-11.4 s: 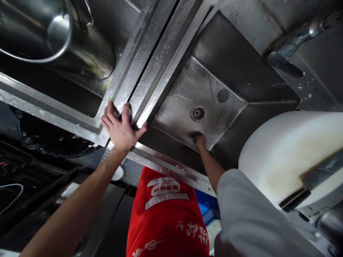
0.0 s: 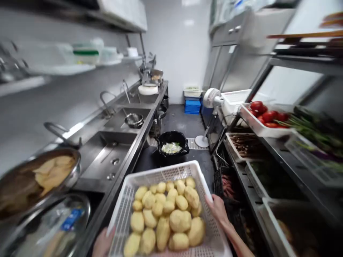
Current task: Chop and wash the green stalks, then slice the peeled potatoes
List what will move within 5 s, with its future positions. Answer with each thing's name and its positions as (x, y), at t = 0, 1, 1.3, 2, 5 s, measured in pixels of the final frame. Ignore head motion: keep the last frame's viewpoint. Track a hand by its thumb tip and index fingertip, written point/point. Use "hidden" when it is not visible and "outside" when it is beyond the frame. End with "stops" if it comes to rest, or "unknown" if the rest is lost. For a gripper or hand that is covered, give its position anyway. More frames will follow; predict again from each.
white perforated plastic basket: (163, 214) (193, 110) (191, 92) (180, 83) hidden
pile of peeled potatoes: (165, 214) (188, 123) (188, 106) (179, 95) (148, 99)
left hand: (129, 206)/(123, 218) (169, 118)/(167, 124) unknown
right hand: (208, 191)/(211, 199) (209, 96)/(212, 99) (202, 83)/(206, 86) (187, 76)/(189, 79) unknown

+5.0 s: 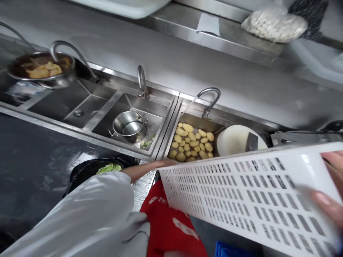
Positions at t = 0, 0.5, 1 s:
white perforated plastic basket: hidden (264, 218) (137, 161)

